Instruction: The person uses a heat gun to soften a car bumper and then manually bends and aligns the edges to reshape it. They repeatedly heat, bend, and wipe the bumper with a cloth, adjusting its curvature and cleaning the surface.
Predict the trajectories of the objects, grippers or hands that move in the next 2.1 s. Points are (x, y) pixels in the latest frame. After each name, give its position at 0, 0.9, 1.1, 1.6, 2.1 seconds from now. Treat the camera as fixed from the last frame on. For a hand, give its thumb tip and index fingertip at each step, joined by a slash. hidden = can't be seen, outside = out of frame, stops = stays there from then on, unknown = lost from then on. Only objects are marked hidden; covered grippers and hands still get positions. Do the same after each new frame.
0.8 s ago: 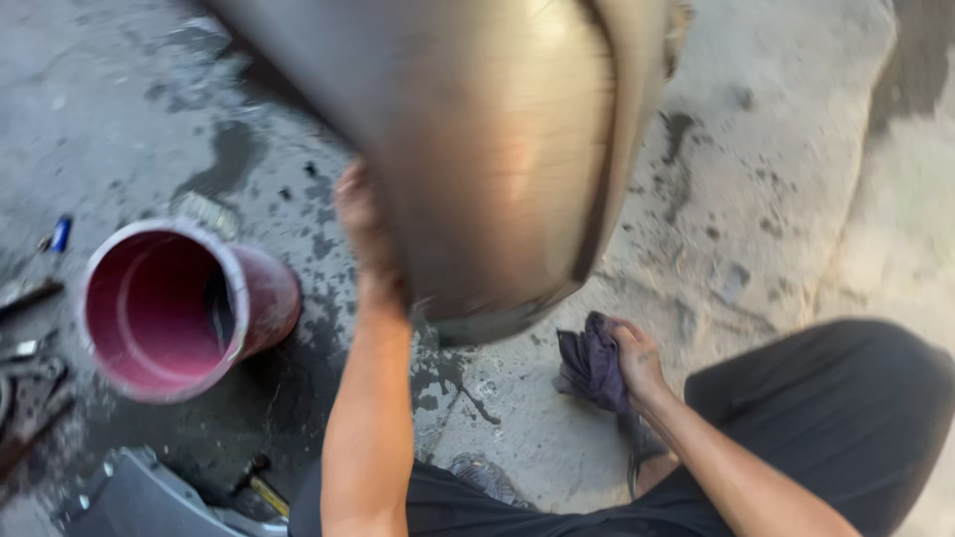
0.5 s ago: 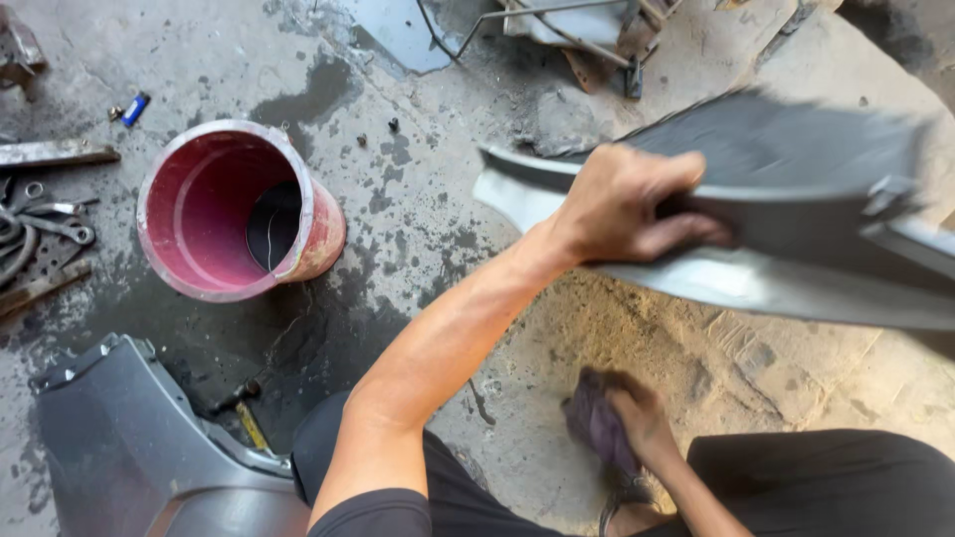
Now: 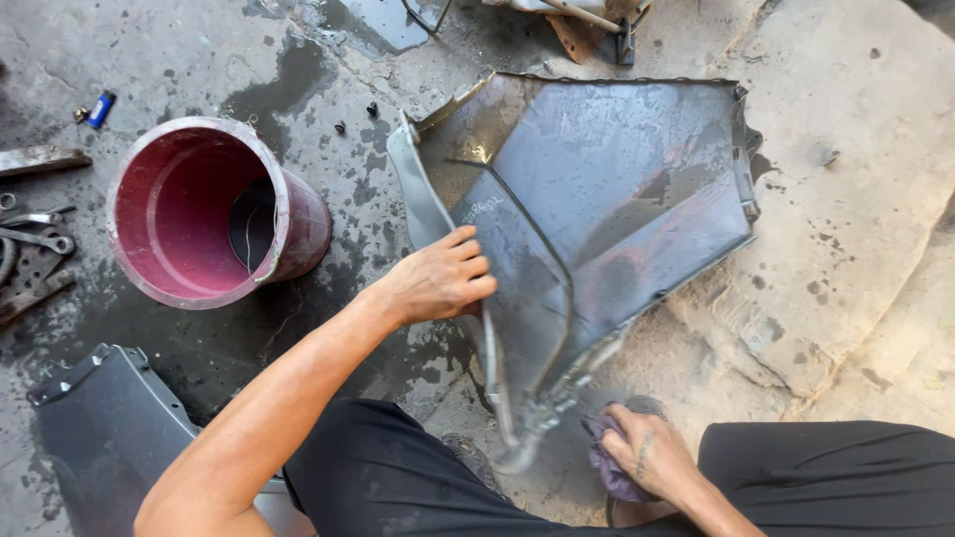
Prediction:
gray car bumper piece: (575, 231) (506, 244) (506, 244) (544, 232) (562, 197)
purple cloth: (619, 452) (193, 177) (262, 226) stops
left hand: (473, 301)/(472, 289) (252, 267)/(247, 261) (300, 254)/(234, 211) (300, 256)/(281, 234) (333, 298)/(279, 244)
right hand: (613, 433)/(613, 421) (163, 180)/(146, 137) (285, 240)/(260, 198) (572, 277)/(555, 256) (576, 298)/(563, 279)

